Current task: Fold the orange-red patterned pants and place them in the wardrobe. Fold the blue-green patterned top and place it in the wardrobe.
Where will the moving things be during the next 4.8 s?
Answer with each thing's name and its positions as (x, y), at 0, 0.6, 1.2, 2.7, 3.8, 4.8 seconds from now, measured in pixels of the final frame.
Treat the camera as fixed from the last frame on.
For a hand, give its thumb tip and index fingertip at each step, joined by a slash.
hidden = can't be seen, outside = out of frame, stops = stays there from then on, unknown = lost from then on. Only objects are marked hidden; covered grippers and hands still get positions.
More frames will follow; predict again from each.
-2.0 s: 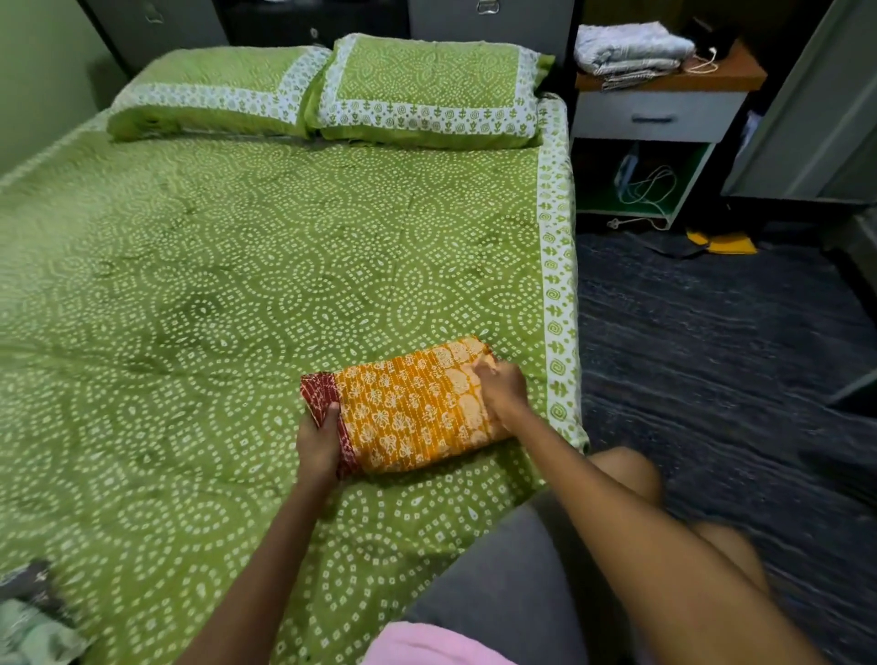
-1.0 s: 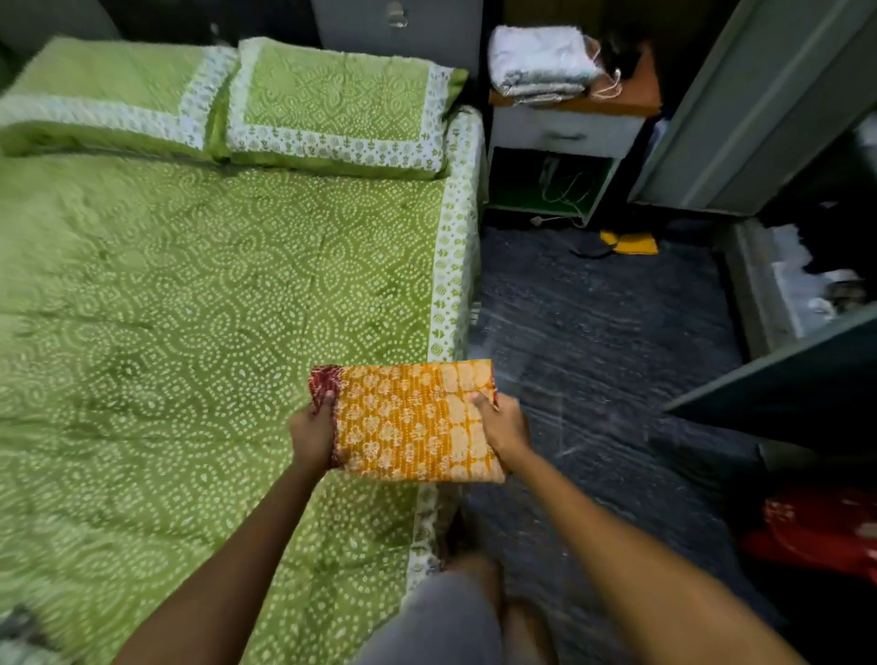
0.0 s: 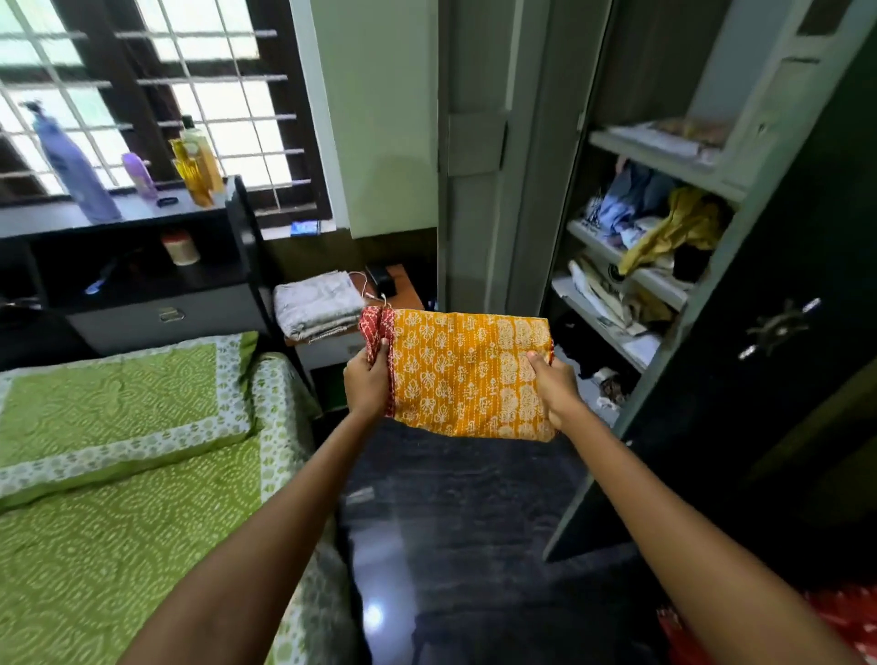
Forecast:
orange-red patterned pants: (463, 374) (509, 216) (617, 137) (714, 118) (693, 102) hidden
left hand: (383, 344)/(391, 368) (460, 198)/(463, 199) (580, 114)/(581, 116) (712, 89)/(716, 78) (706, 115)/(707, 122) (481, 435)/(471, 441)
right hand: (530, 354)/(525, 357) (565, 205)/(558, 207) (666, 128)/(661, 137) (768, 105)/(794, 101) (705, 114)/(709, 126) (432, 471)/(437, 459)

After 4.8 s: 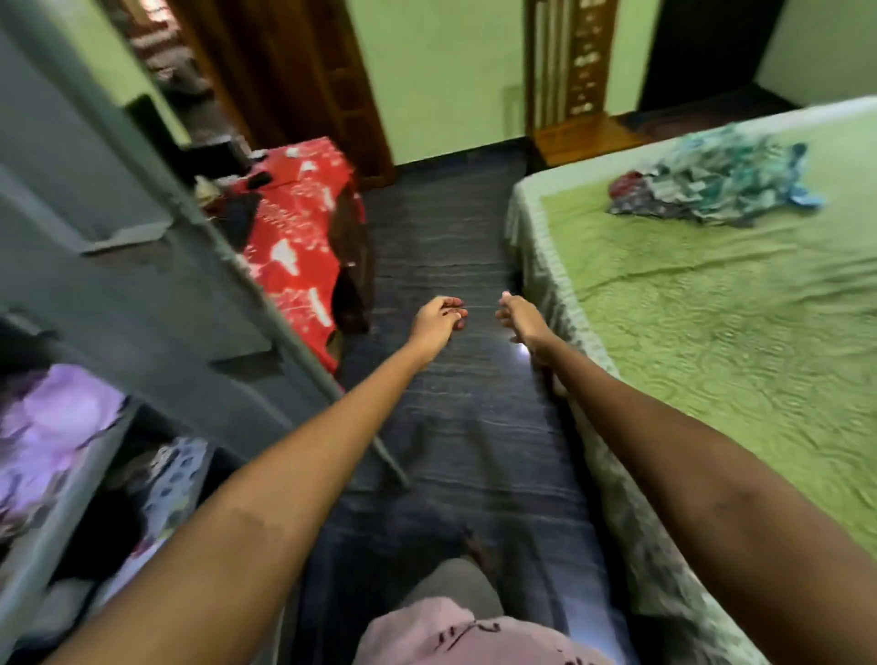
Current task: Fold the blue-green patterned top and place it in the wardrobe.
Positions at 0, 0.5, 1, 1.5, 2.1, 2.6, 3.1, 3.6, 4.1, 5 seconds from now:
blue-green floral cream top: (719, 175) (719, 175) (719, 175) (719, 175) (708, 177) (695, 191) (664, 210) (673, 194) (683, 115) (734, 93)
left hand: (446, 319)/(457, 310) (575, 235)/(582, 231) (583, 157)/(584, 154) (614, 143)/(618, 144) (627, 171)/(632, 176) (631, 185)/(631, 198) (629, 184)/(623, 186) (668, 158)/(666, 170) (704, 4)/(704, 12) outside
right hand: (495, 294)/(489, 310) (637, 223)/(631, 238) (639, 163)/(636, 177) (642, 145)/(638, 154) (669, 161)/(676, 174) (625, 161)/(624, 167) (680, 188)/(676, 183) unknown

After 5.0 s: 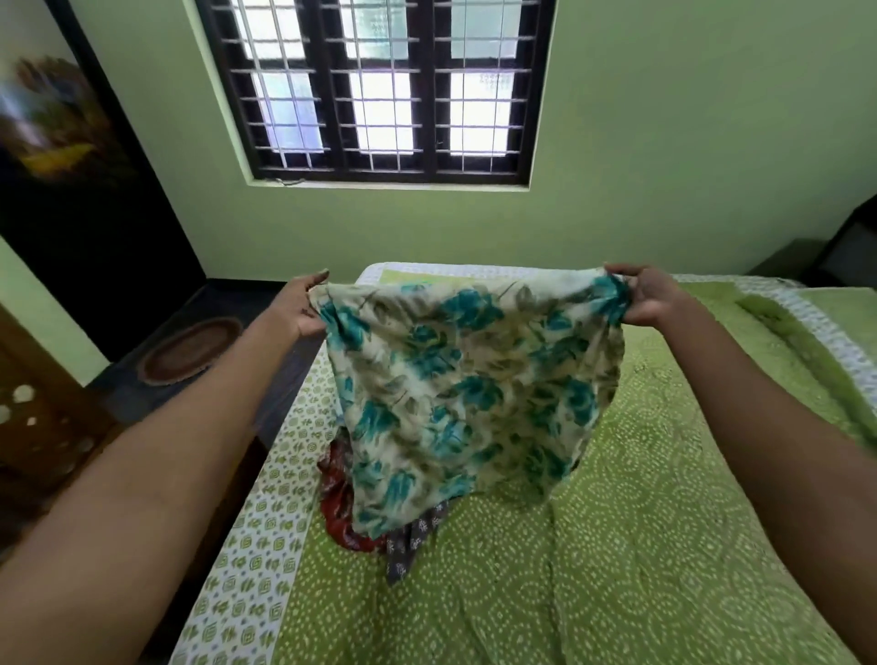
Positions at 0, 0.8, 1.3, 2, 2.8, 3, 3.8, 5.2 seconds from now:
blue-green floral cream top: (466, 387) (475, 362) (476, 370) (453, 400) (500, 394) (487, 377) (515, 360) (719, 318)
left hand: (333, 279)/(353, 294) (311, 239)/(319, 244) (340, 270)/(344, 261) (402, 230)/(403, 239) (506, 238)/(511, 234) (491, 230)/(496, 225) (470, 230)/(468, 220) (721, 214)/(724, 208)
right hand: (607, 276)/(594, 273) (645, 252)/(633, 251) (638, 280)/(622, 265) (513, 279)/(498, 276) (522, 258)/(511, 261) (508, 336)/(511, 334) (650, 237)/(654, 251) outside/(870, 260)

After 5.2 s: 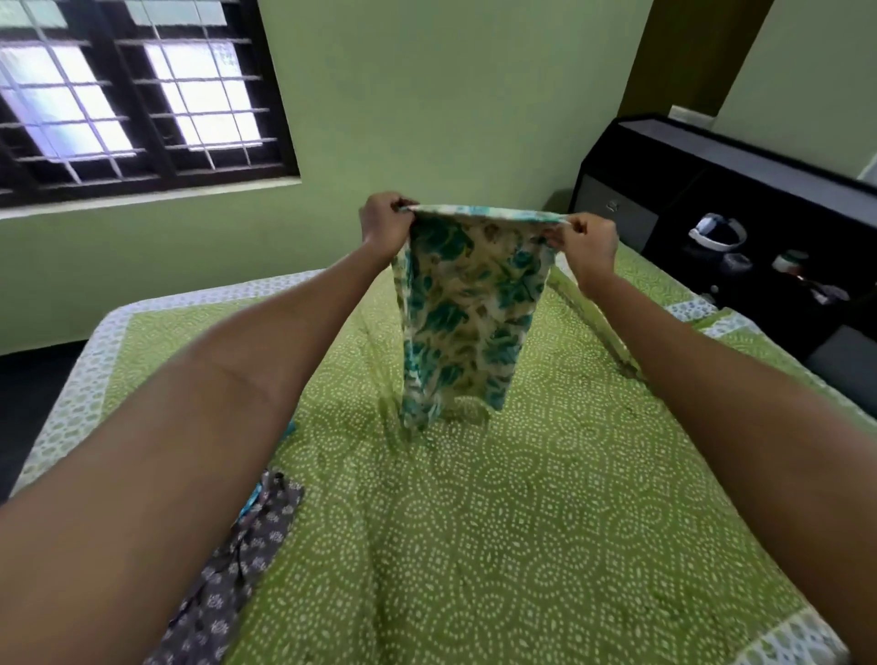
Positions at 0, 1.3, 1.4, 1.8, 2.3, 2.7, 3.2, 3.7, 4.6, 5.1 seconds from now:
blue-green floral cream top: (470, 308) (449, 600) (451, 594) (451, 586) (449, 570) (444, 573) (444, 572) (438, 571) (448, 578) (449, 576)
left hand: (404, 217)/(410, 208) outside outside (392, 623)/(370, 606) (384, 573)/(374, 568) (437, 538)/(433, 539) (406, 529)/(415, 528) (328, 493)/(328, 491) (414, 565)/(413, 560) (451, 564)/(441, 547)
right hand: (555, 238)/(551, 240) outside outside (447, 636)/(454, 620) (406, 527)/(412, 527) (449, 519)/(431, 520) (439, 529)/(429, 530) (439, 521)/(431, 531) (477, 549)/(464, 540) (467, 547)/(456, 543)

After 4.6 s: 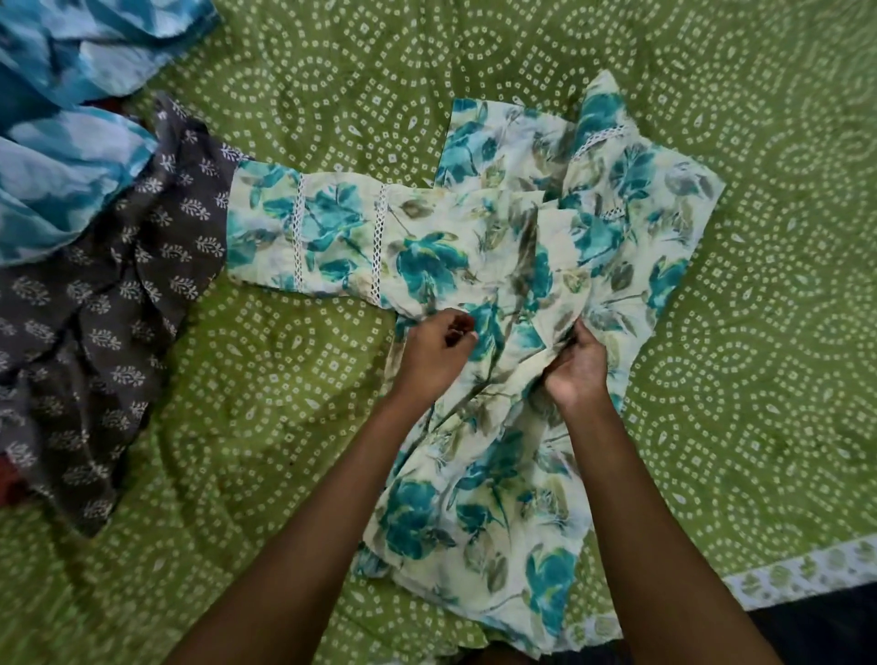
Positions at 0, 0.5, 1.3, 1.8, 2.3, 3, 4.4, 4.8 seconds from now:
blue-green floral cream top: (518, 357) (521, 354) (508, 352) (514, 349) (509, 351) (515, 355) (490, 359) (509, 355)
left hand: (464, 331)/(462, 321) (532, 342)/(515, 310) (426, 212)/(428, 208) (496, 291)/(462, 229) (502, 295)/(492, 245) (427, 189)/(419, 179) (256, 227)/(217, 206) (474, 373)/(453, 355)
right hand: (572, 318)/(553, 302) (560, 315)/(538, 303) (517, 233)/(517, 215) (493, 210)/(533, 197) (518, 230)/(535, 251) (614, 265)/(589, 277) (530, 289)/(527, 279) (554, 262)/(514, 210)

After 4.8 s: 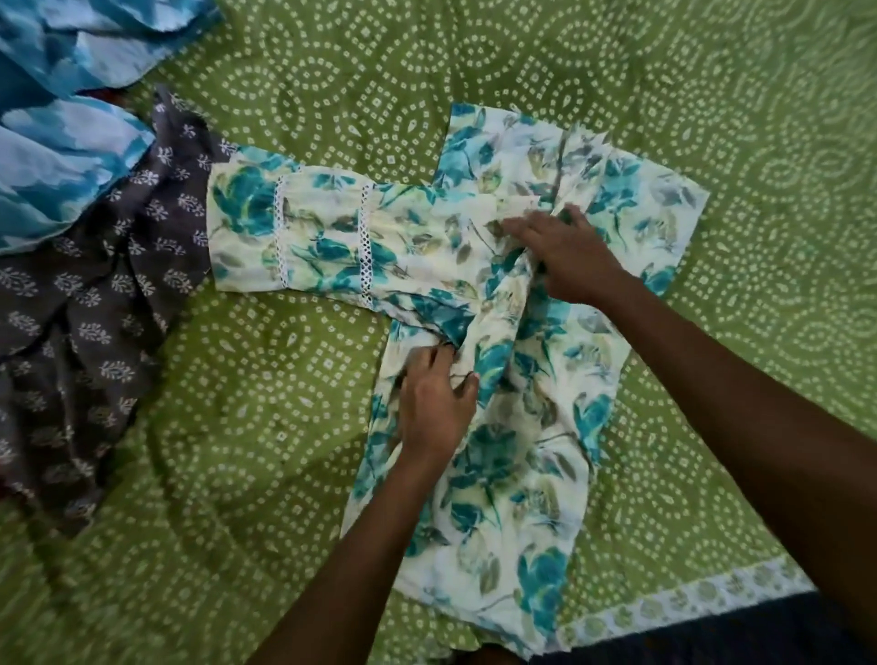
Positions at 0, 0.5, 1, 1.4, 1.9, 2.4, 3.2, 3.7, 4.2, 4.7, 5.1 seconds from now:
left hand: (470, 374)/(448, 356) (450, 388)/(429, 400) (418, 380)/(416, 398) (441, 357)/(430, 365) (411, 341)/(411, 357) (505, 196)/(495, 210) (438, 430)/(429, 422) (364, 508)/(350, 521) (358, 517)/(341, 528) (444, 459)/(439, 434) (490, 340)/(481, 294)
right hand: (549, 266)/(511, 215) (592, 161)/(572, 145) (578, 120)/(576, 83) (505, 235)/(503, 243) (574, 307)/(572, 305) (590, 289)/(596, 291) (455, 441)/(473, 392) (485, 622)/(492, 572) (506, 615)/(508, 597) (497, 490)/(495, 449) (555, 329)/(595, 295)

